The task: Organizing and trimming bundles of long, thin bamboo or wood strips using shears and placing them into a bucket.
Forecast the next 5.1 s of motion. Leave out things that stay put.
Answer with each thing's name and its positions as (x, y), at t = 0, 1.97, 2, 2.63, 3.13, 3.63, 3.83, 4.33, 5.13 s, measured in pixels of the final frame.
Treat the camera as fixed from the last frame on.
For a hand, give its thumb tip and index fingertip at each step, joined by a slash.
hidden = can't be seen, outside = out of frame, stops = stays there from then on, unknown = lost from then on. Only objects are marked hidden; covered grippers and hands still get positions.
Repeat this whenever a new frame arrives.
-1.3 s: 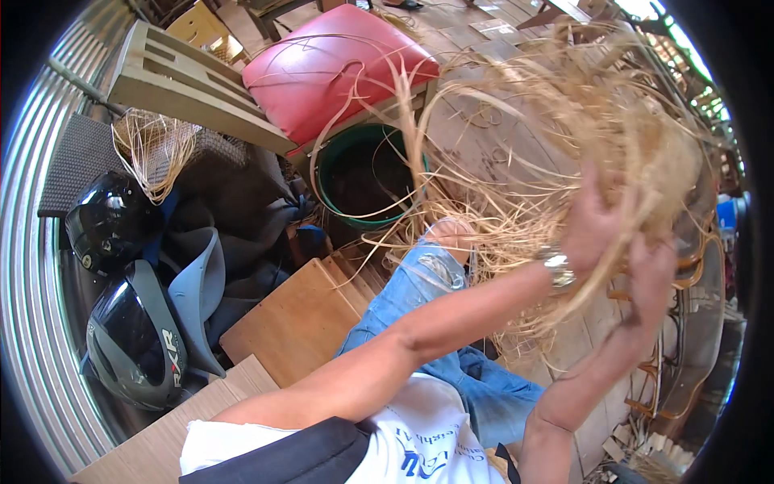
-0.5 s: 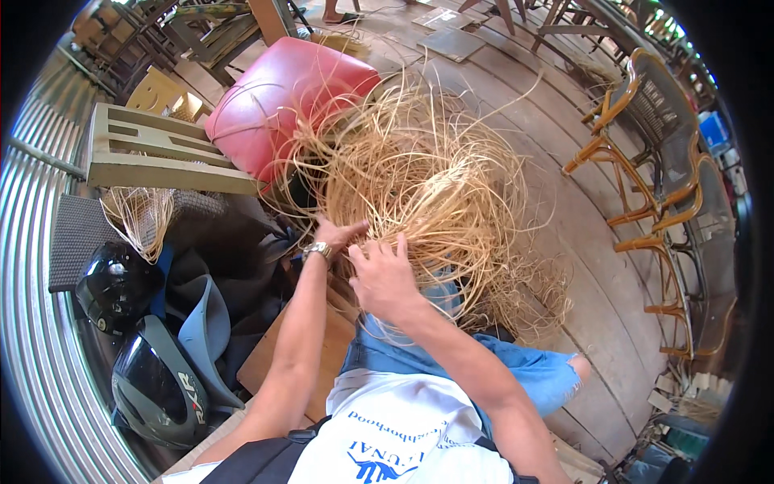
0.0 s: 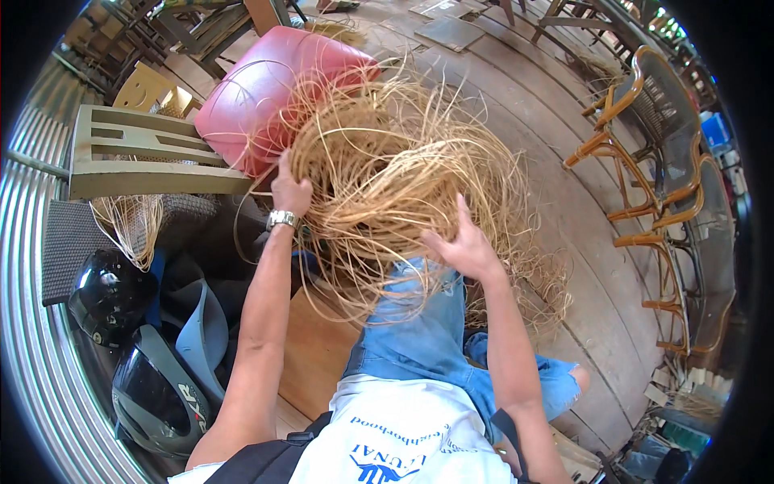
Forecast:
bundle of long thin tan strips: (393, 184) (376, 161) (386, 159) (379, 149) (370, 174) (387, 188) (388, 182) (380, 159) (377, 152)
left hand: (304, 179)/(285, 150) (335, 234)/(278, 192) (345, 220)/(288, 175) (323, 160)/(307, 148) (307, 183)/(296, 174) (309, 211)/(308, 201) (305, 206)/(302, 198) (357, 196)/(337, 182) (373, 113)/(362, 74)
right hand: (427, 229)/(466, 197) (540, 313)/(544, 300) (541, 314)/(544, 302) (535, 308)/(538, 298) (437, 255)/(438, 250) (520, 291)/(519, 284) (559, 331)/(562, 331) (500, 253)/(494, 250) (578, 313)/(579, 308)

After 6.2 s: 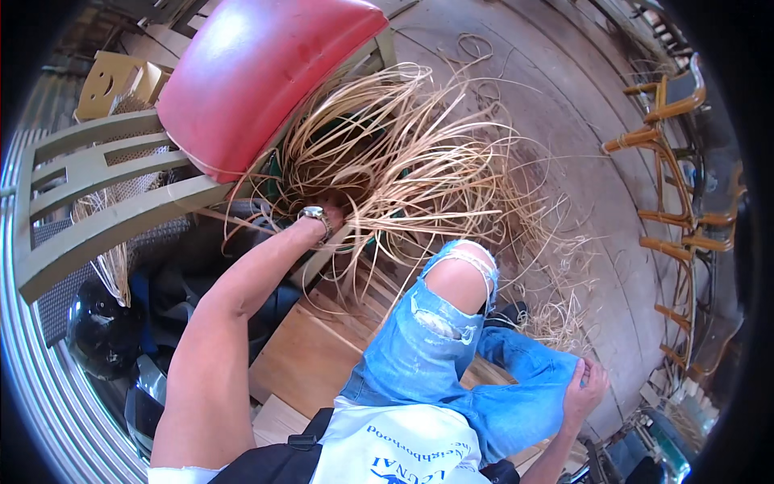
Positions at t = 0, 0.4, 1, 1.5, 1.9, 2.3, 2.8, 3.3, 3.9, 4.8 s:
bundle of long thin tan strips: (387, 169) (409, 182) (379, 158) (414, 132) (414, 135) (403, 199) (385, 167) (347, 172) (374, 176) (362, 185)
left hand: (336, 220)/(340, 216) (353, 227)/(358, 202) (362, 197)/(282, 152) (391, 120)/(338, 77) (369, 136)/(362, 119) (379, 197)/(373, 182) (365, 186)/(357, 183) (344, 208)/(329, 190) (333, 167)/(333, 150) (352, 254)/(331, 232)
right hand: (583, 362)/(584, 362) (585, 380)/(588, 380) (578, 370)/(581, 369) (582, 372)/(585, 371) (562, 302)/(589, 279) (405, 165)/(426, 172) (438, 183)/(444, 134) (415, 167)/(407, 157) (397, 207)/(392, 178) (390, 193)/(388, 187)

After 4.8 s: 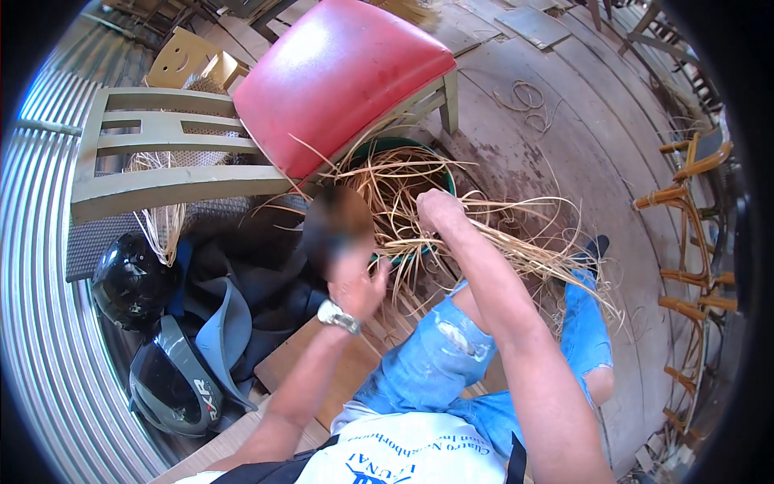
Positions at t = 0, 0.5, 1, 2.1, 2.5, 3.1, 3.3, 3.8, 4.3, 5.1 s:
bundle of long thin tan strips: (405, 206) (393, 208) (400, 194) (424, 205) (419, 207) (389, 182) (391, 183) (389, 188) (404, 187) (392, 202)
left hand: (386, 266)/(371, 243) (443, 280)/(448, 280) (396, 206)/(336, 174) (426, 199)/(408, 174) (422, 196)/(403, 179) (422, 198)/(404, 172) (423, 192)/(405, 161) (359, 273)/(346, 226) (374, 198)/(346, 183) (364, 202)/(369, 191)
right hand: (429, 217)/(427, 212) (430, 215)/(431, 214) (426, 222)/(421, 218) (530, 172)/(528, 178) (534, 203)/(535, 201) (428, 196)/(426, 165) (380, 228)/(383, 217) (377, 192)/(377, 199) (451, 218)/(457, 182) (483, 269)/(486, 266)

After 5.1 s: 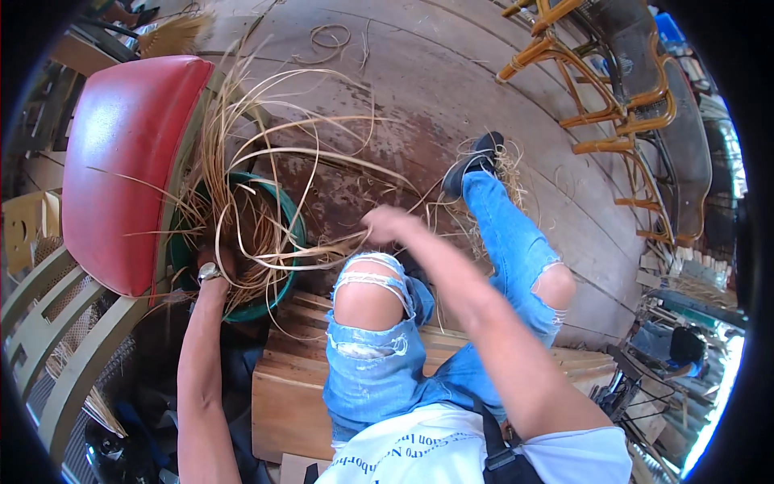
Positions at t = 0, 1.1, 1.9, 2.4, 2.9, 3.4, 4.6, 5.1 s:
right hand: (368, 238)/(370, 230) (651, 205)/(648, 203) (334, 255)/(348, 252) (514, 203)/(495, 151) (279, 151)/(307, 159) (393, 213)/(412, 201) (204, 242)/(204, 222) (237, 190)/(261, 162)

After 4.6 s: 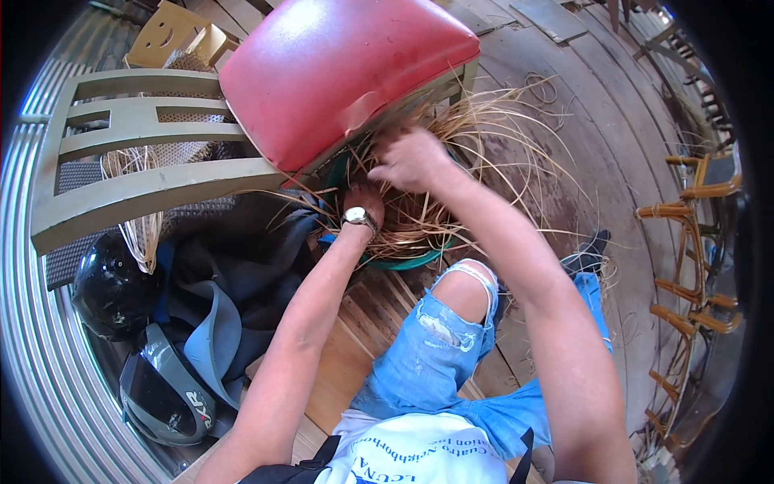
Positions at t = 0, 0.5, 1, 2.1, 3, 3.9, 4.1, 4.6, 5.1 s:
bundle of long thin tan strips: (411, 200) (408, 198) (405, 201) (403, 189) (391, 187) (398, 183) (397, 182) (392, 189) (389, 194)
left hand: (371, 198)/(368, 185) (372, 200)/(367, 186) (369, 201)/(363, 178) (396, 261)/(412, 253) (402, 206)/(403, 185) (427, 231)/(396, 181) (420, 237)/(401, 186) (395, 223)/(403, 194) (398, 301)/(376, 285)
right hand: (377, 178)/(384, 161) (436, 162)/(459, 155) (461, 256)/(475, 237) (438, 197)/(438, 191) (415, 227)/(428, 223) (442, 223)/(446, 224) (428, 202)/(425, 210) (458, 192)/(475, 180) (411, 230)/(410, 212)

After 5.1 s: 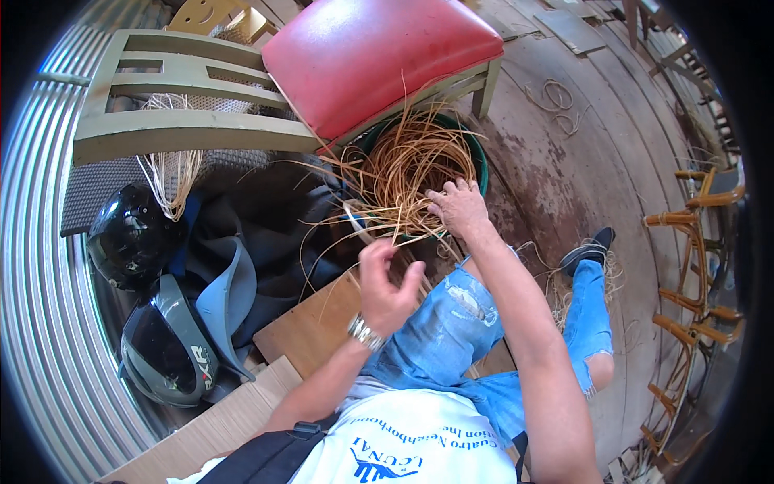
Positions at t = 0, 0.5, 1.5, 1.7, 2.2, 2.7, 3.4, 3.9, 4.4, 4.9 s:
left hand: (417, 264)/(397, 247) (331, 204)/(345, 207) (437, 227)/(440, 191) (434, 213)/(427, 177) (433, 210)/(425, 174) (438, 208)/(423, 172) (431, 186)/(394, 150) (432, 200)/(430, 176) (367, 159)/(337, 127) (356, 144)/(338, 149)
right hand: (429, 206)/(430, 190) (427, 206)/(428, 193) (429, 209)/(418, 193) (467, 186)/(475, 164) (431, 233)/(457, 211) (443, 237)/(449, 247) (451, 177)/(451, 188) (436, 186)/(453, 162) (423, 201)/(428, 185) (422, 201)/(426, 186)

